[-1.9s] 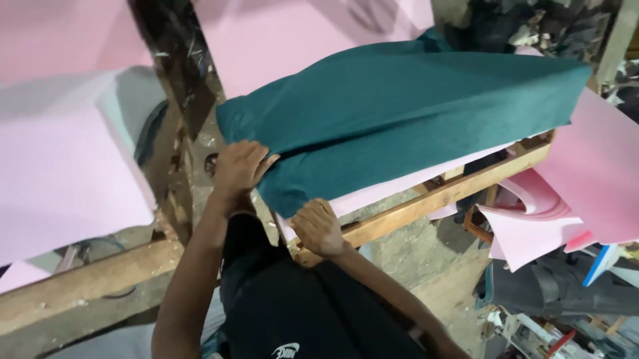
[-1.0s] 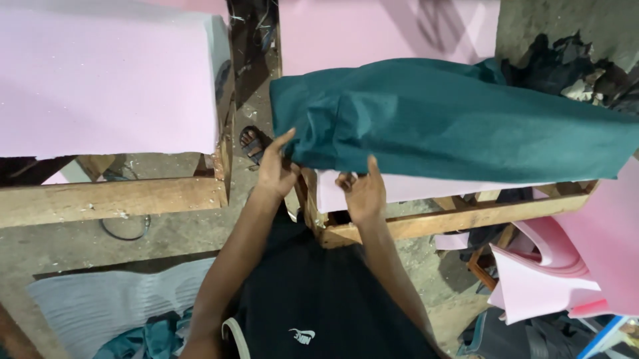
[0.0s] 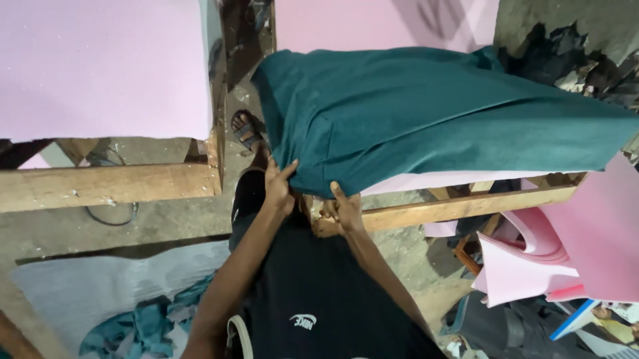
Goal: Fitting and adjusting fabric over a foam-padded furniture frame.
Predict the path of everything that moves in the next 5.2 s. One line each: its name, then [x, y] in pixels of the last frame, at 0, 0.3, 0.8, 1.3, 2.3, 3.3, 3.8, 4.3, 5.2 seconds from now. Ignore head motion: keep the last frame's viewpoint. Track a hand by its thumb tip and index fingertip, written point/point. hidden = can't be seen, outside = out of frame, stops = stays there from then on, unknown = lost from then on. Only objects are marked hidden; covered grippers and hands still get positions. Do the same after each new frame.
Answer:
teal fabric cover: [424, 120] [434, 125] [436, 139] [418, 99] [427, 91] [417, 126] [411, 120] [409, 124] [422, 141]
left hand: [297, 163]/[286, 147] [307, 171]/[299, 159] [308, 143]/[312, 146] [326, 125]/[326, 129] [321, 143]/[315, 142] [332, 169]/[332, 161] [335, 166]/[350, 140] [339, 157]/[337, 142] [334, 193]/[326, 194]
right hand: [336, 185]/[334, 182] [345, 203]/[338, 204] [406, 144]/[400, 126] [356, 131]/[351, 128] [350, 101]/[348, 82] [384, 187]/[376, 170] [362, 175]/[368, 140] [383, 171]/[376, 152] [345, 234]/[347, 226]

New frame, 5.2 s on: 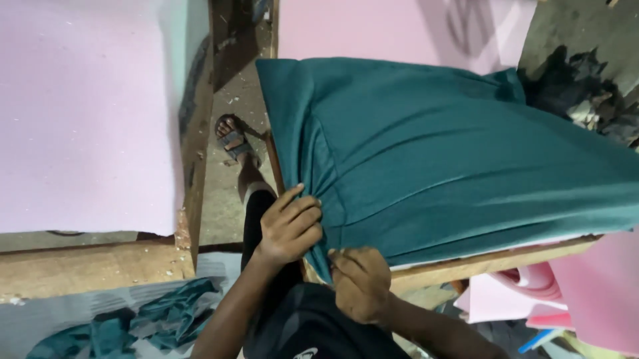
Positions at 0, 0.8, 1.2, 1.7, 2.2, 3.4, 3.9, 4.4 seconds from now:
teal fabric cover: [439, 165] [443, 160] [441, 153] [442, 155] [452, 161] [444, 142] [444, 132] [445, 132]
left hand: [321, 222]/[310, 223] [282, 212]/[304, 171] [335, 116]/[309, 108] [293, 97]/[289, 90] [305, 71]/[293, 82] [301, 46]/[293, 45] [316, 72]/[301, 70] [301, 77]/[288, 70]
right hand: [331, 274]/[335, 265] [336, 284]/[341, 273] [359, 241]/[355, 232] [348, 256]/[349, 244] [352, 279]/[347, 270] [334, 67]/[342, 26] [325, 68]/[318, 53] [310, 62]/[316, 44]

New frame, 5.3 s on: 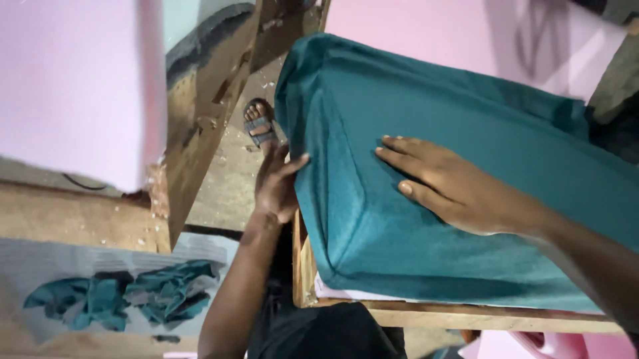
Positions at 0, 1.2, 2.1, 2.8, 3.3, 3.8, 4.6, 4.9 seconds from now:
teal fabric cover: [459, 184] [463, 223] [463, 219] [481, 227] [480, 223] [493, 231] [465, 232] [457, 231]
left hand: [301, 150]/[305, 130] [316, 287]/[316, 255] [335, 286]/[327, 265] [376, 252]/[392, 234] [340, 240]/[347, 237] [362, 246]/[368, 241] [329, 311]/[339, 265] [331, 282]/[334, 275]
right hand: [401, 184]/[383, 146] [565, 227]/[567, 193] [597, 287]/[610, 235] [416, 325]/[455, 301] [595, 288]/[625, 265] [433, 296]/[473, 236] [373, 278]/[393, 226] [374, 279]/[392, 225]

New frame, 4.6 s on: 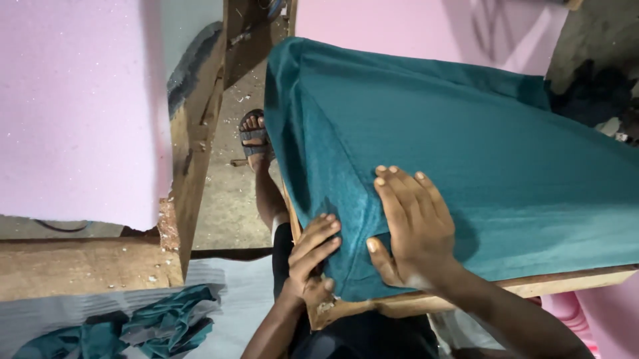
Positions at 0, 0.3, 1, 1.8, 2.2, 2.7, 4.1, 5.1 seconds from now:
teal fabric cover: [449, 175] [441, 176] [440, 177] [460, 176] [477, 164] [468, 164] [456, 168] [441, 180]
left hand: [335, 279]/[337, 235] [332, 254]/[334, 246] [327, 259]/[329, 246] [331, 266]/[330, 246] [328, 140]/[305, 139] [308, 149]/[300, 143] [336, 99]/[329, 70] [295, 116]/[263, 110]
right hand: [371, 232]/[381, 180] [372, 233]/[381, 179] [362, 261]/[346, 230] [360, 293]/[357, 282] [352, 296]/[354, 272] [369, 289]/[361, 254] [353, 89]/[328, 95] [332, 99]/[338, 54]

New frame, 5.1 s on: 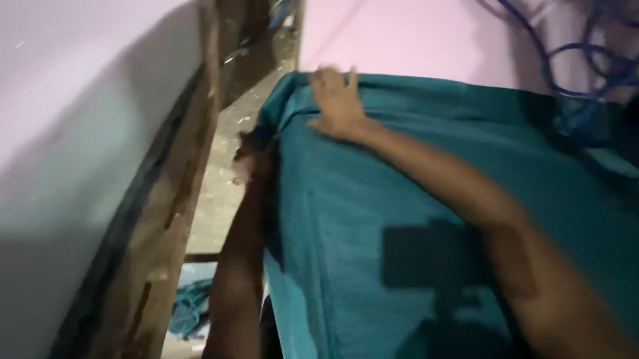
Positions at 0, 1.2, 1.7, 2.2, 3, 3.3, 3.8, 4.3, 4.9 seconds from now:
teal fabric cover: [454, 234] [473, 242] [472, 233] [459, 233] [477, 308] outside outside outside outside
left hand: [278, 141]/[244, 135] [268, 192]/[265, 198] [284, 192]/[280, 201] [291, 196]/[285, 178] [286, 213]/[268, 203] [232, 337]/[222, 313] outside outside outside
right hand: [312, 126]/[312, 72] [293, 175]/[295, 141] [302, 212]/[295, 175] [313, 256]/[306, 194] outside/[256, 339] outside outside outside outside

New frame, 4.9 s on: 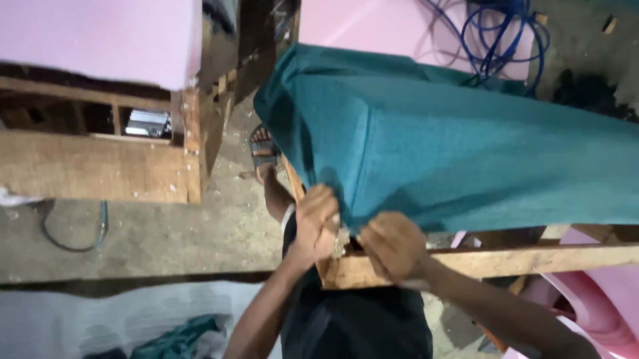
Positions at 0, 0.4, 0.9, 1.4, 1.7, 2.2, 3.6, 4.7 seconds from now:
teal fabric cover: [444, 150] [464, 130] [459, 114] [482, 72] [486, 80] [453, 141] [449, 137] [454, 144]
left hand: [334, 215]/[322, 219] [338, 206]/[332, 215] [362, 206]/[334, 208] [380, 115]/[352, 119] [398, 85]/[379, 85] [335, 92]/[329, 88] [322, 104]/[304, 115] [314, 160]/[315, 164]
right hand: [363, 234]/[365, 224] [373, 235]/[366, 219] [392, 164]/[389, 139] [393, 134]/[374, 90] [440, 121]/[390, 109] [367, 95]/[351, 92] [344, 95]/[338, 86] [364, 105]/[355, 94]

